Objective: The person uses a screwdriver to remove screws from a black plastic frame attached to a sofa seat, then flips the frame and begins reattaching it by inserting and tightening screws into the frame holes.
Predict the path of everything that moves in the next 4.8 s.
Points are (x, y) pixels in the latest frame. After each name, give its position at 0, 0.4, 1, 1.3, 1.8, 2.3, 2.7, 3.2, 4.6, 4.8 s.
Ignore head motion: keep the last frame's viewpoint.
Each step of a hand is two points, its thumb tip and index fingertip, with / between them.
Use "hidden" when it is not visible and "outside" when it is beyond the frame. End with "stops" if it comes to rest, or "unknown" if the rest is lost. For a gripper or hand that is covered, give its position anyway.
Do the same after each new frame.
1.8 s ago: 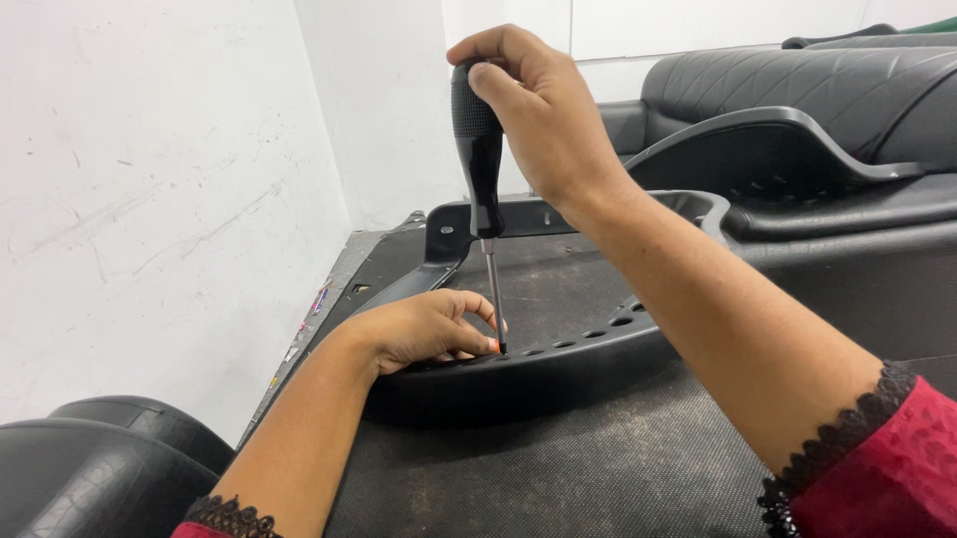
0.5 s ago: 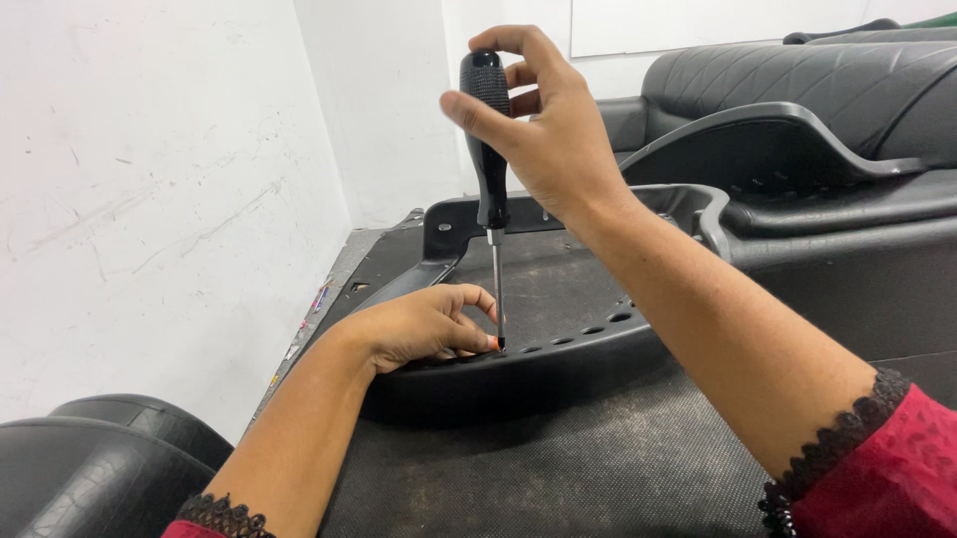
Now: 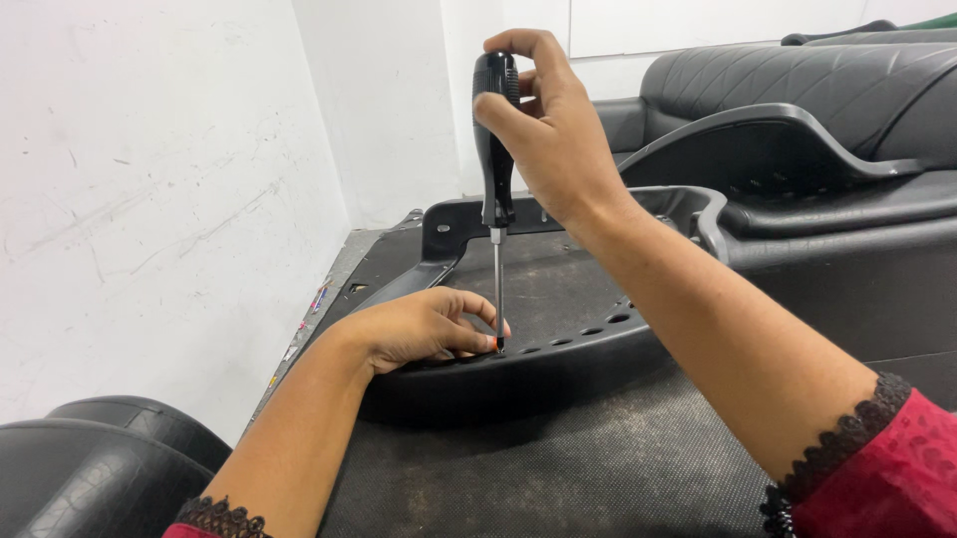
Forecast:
right hand: (482, 108)/(489, 51) (489, 99)/(487, 52) (485, 88)/(489, 47) (466, 82)/(488, 52) (493, 79)/(492, 52) (504, 97)/(501, 49) (482, 106)/(508, 47) (476, 105)/(509, 58) (467, 107)/(496, 61) (497, 99)/(497, 47)

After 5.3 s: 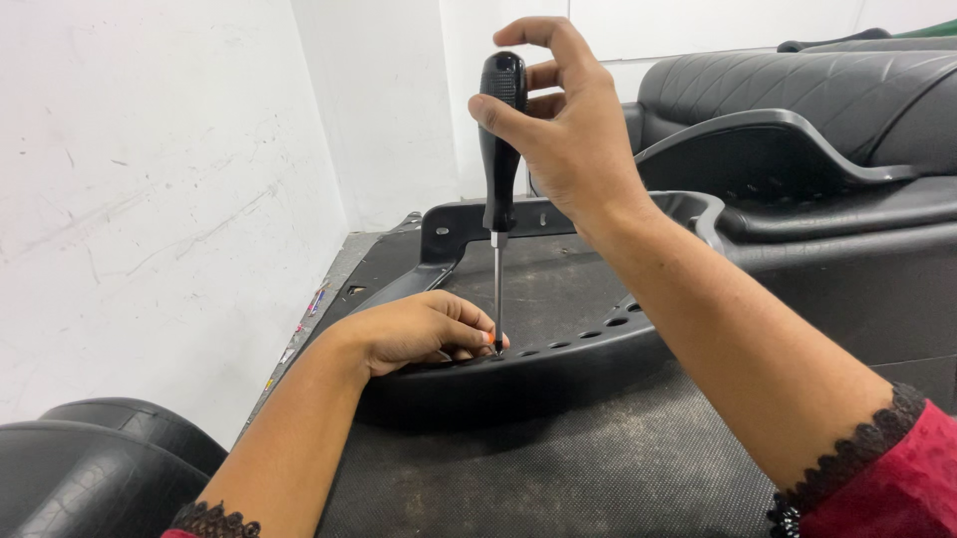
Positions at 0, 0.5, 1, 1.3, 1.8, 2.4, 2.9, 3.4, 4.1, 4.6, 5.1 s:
left hand: (490, 339)/(500, 350) (491, 339)/(502, 351) (491, 341)/(502, 348) (493, 338)/(499, 351) (493, 348)/(505, 344) (489, 346)/(500, 328) (489, 349)/(500, 335) stops
right hand: (477, 109)/(498, 50) (470, 119)/(495, 59) (456, 135)/(488, 54) (498, 128)/(508, 53) (473, 142)/(508, 53) (494, 137)/(491, 50) (480, 162)/(494, 41) (460, 182)/(486, 47) (476, 151)/(508, 36) (467, 155)/(491, 48) (457, 163)/(488, 47)

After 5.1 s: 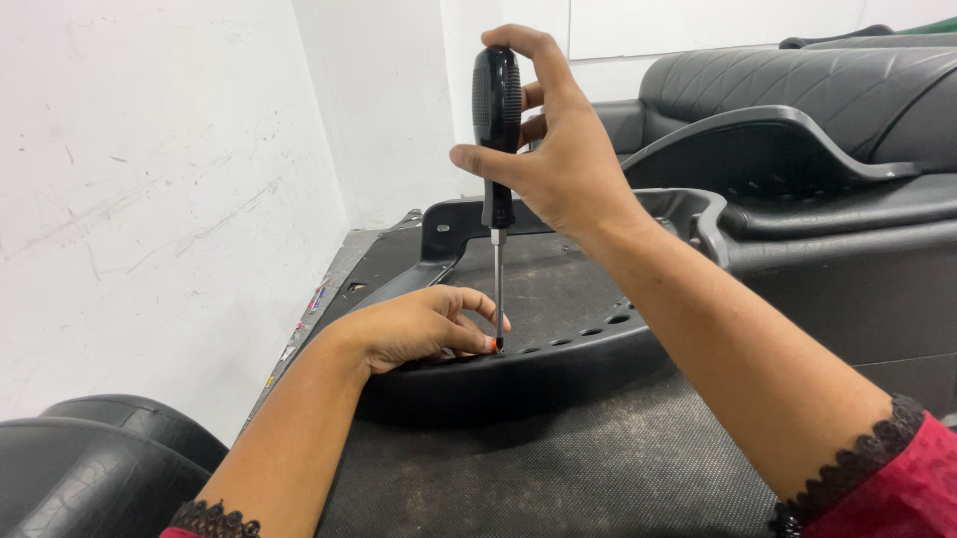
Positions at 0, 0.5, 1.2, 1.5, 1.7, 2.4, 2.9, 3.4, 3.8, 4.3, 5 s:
right hand: (458, 159)/(490, 42) (469, 154)/(496, 39) (454, 151)/(484, 41) (485, 146)/(497, 37) (486, 142)/(500, 37) (485, 145)/(500, 40) (475, 174)/(487, 31) (467, 161)/(487, 25) (450, 149)/(482, 42) (477, 143)/(487, 39) (460, 152)/(503, 43)

